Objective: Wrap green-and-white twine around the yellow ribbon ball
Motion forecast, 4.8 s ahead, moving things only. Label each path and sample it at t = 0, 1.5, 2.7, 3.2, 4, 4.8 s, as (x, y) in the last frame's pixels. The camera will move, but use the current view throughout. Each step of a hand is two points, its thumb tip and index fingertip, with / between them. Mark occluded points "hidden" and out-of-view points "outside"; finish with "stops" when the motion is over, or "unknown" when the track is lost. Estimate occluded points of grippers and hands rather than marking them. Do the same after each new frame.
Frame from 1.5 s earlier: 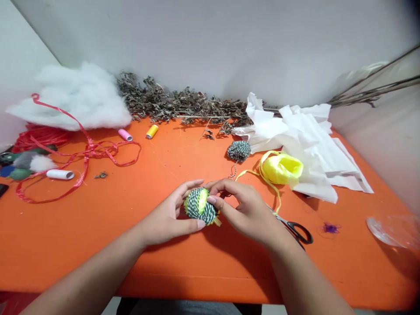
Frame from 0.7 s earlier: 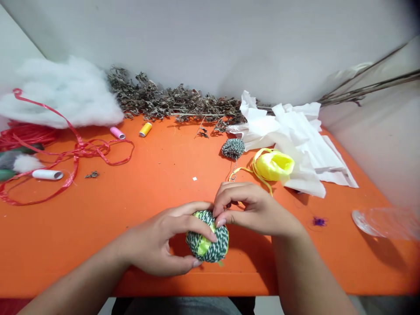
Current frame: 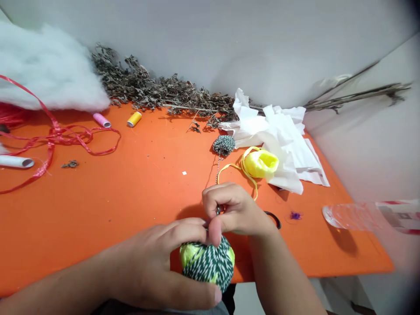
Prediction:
yellow ribbon ball wrapped in twine: (207, 262) (212, 273) hidden (161, 167) (167, 172) (176, 186)
green-and-white twine strand: (218, 175) (215, 177) (213, 174) (213, 175) (213, 175) (210, 164)
left hand: (204, 297)/(213, 245) (189, 314)/(212, 280) unknown
right hand: (206, 243)/(218, 225) (194, 245)/(217, 233) (178, 207)/(197, 216) (181, 195)/(176, 194) (181, 199)/(176, 199) (191, 190)/(185, 193)

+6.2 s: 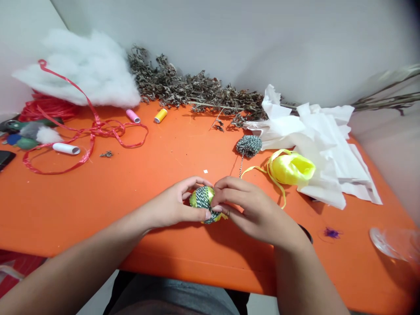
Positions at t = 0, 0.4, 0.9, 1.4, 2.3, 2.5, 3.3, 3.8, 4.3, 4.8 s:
yellow ribbon ball wrapped in twine: (205, 204) (207, 203) (208, 206) (212, 212) (217, 215) (219, 220) (230, 237) (236, 247) (236, 244) (232, 227)
green-and-white twine strand: (241, 168) (240, 169) (242, 168) (244, 168) (246, 168) (246, 169) (247, 170) (249, 173) (249, 173) (253, 167)
left hand: (213, 217)/(211, 191) (213, 218)/(214, 190) (210, 222)/(214, 193) (218, 230)/(218, 193) (208, 235)/(226, 209) (206, 236)/(228, 215) (208, 246)/(240, 249) (214, 249)/(247, 260) unknown
right hand: (220, 205)/(213, 211) (218, 205)/(216, 209) (218, 205)/(217, 204) (221, 211)/(225, 209) (224, 217)/(234, 211) (225, 223)/(236, 214) (241, 240)/(248, 221) (246, 235)/(246, 221) (230, 232)/(241, 218) (228, 211)/(241, 210)

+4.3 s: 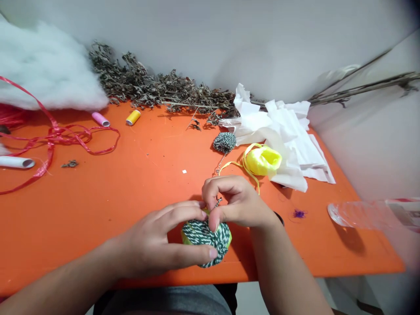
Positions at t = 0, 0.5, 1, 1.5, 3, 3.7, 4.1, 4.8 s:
yellow ribbon ball wrapped in twine: (207, 241) (206, 224) (197, 200) (192, 203) (186, 197) (182, 193) (183, 193) (185, 197)
green-and-white twine strand: (217, 170) (221, 164) (221, 160) (216, 163) (207, 163) (204, 164) stops
right hand: (201, 230)/(213, 214) (199, 209)/(213, 206) (197, 183)/(210, 189) (187, 184)/(201, 188) (191, 179)/(189, 178) (189, 185)/(187, 184) (190, 184)/(190, 181) (189, 187)/(188, 186)

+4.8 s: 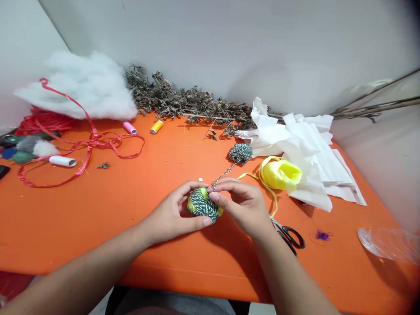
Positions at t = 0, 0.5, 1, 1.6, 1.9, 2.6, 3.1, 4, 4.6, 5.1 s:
yellow ribbon ball wrapped in twine: (205, 205) (206, 211) (205, 210) (209, 210) (209, 209) (216, 217) (221, 224) (224, 239) (227, 247) (225, 246)
green-and-white twine strand: (223, 175) (220, 179) (221, 178) (222, 174) (221, 173) (228, 175) (230, 176) (234, 181) (229, 186) (227, 187)
left hand: (212, 220)/(208, 190) (213, 227)/(208, 196) (213, 224)/(208, 197) (213, 229)/(209, 194) (212, 229)/(210, 193) (202, 229)/(217, 204) (199, 227)/(222, 228) (215, 260)/(229, 269) (212, 268)/(237, 256) (211, 264)/(238, 225)
right hand: (209, 196)/(209, 194) (207, 201)/(206, 203) (209, 204)/(208, 204) (211, 195)/(213, 196) (214, 194)/(215, 194) (219, 194)/(222, 193) (221, 198)/(226, 197) (223, 210)/(231, 205) (223, 227)/(227, 215) (220, 228)/(223, 213)

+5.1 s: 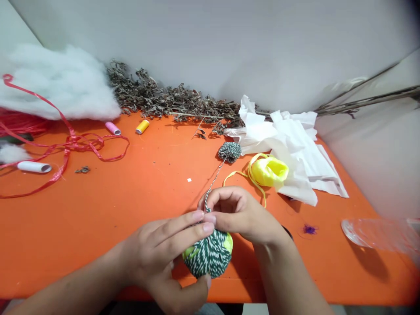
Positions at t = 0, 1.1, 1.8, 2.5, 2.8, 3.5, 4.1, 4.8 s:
yellow ribbon ball wrapped in twine: (208, 251) (183, 220) (171, 176) (170, 177) (181, 186) (185, 193) (186, 194) (190, 205)
green-and-white twine strand: (211, 187) (206, 173) (203, 174) (200, 178) (195, 181) (198, 175) (204, 174) (204, 178)
left hand: (195, 271)/(218, 228) (196, 243)/(161, 200) (171, 178)/(172, 171) (174, 178)/(163, 173) (188, 193)/(172, 180) (193, 201)/(178, 188) (195, 204)/(177, 186) (199, 215)/(184, 194)
right hand: (203, 231)/(207, 215) (187, 206)/(194, 200) (189, 193)/(186, 191) (185, 198)/(188, 198) (189, 208)/(181, 208) (196, 191)/(199, 191) (197, 190)/(200, 189) (195, 196)/(194, 196)

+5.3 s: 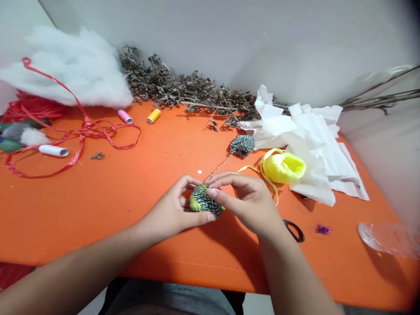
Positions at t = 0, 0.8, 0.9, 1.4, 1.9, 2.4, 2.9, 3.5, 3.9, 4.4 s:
yellow ribbon ball wrapped in twine: (207, 201) (212, 206) (212, 206) (213, 207) (203, 201) (204, 199) (204, 197) (201, 195) (199, 192) (203, 196)
left hand: (216, 215)/(201, 190) (213, 226)/(209, 193) (212, 226)/(210, 194) (212, 227)/(211, 190) (213, 213)/(200, 178) (212, 218)/(196, 164) (212, 213)/(204, 183) (209, 201)/(203, 183) (208, 201)/(201, 180) (210, 211)/(207, 179)
right hand: (209, 190)/(209, 192) (212, 192)/(214, 190) (213, 192)/(216, 190) (213, 189)/(217, 189) (203, 195)/(206, 194) (207, 189)/(210, 188) (205, 186)/(207, 185) (201, 190)/(201, 191) (201, 192)/(201, 193) (210, 185)/(215, 184)

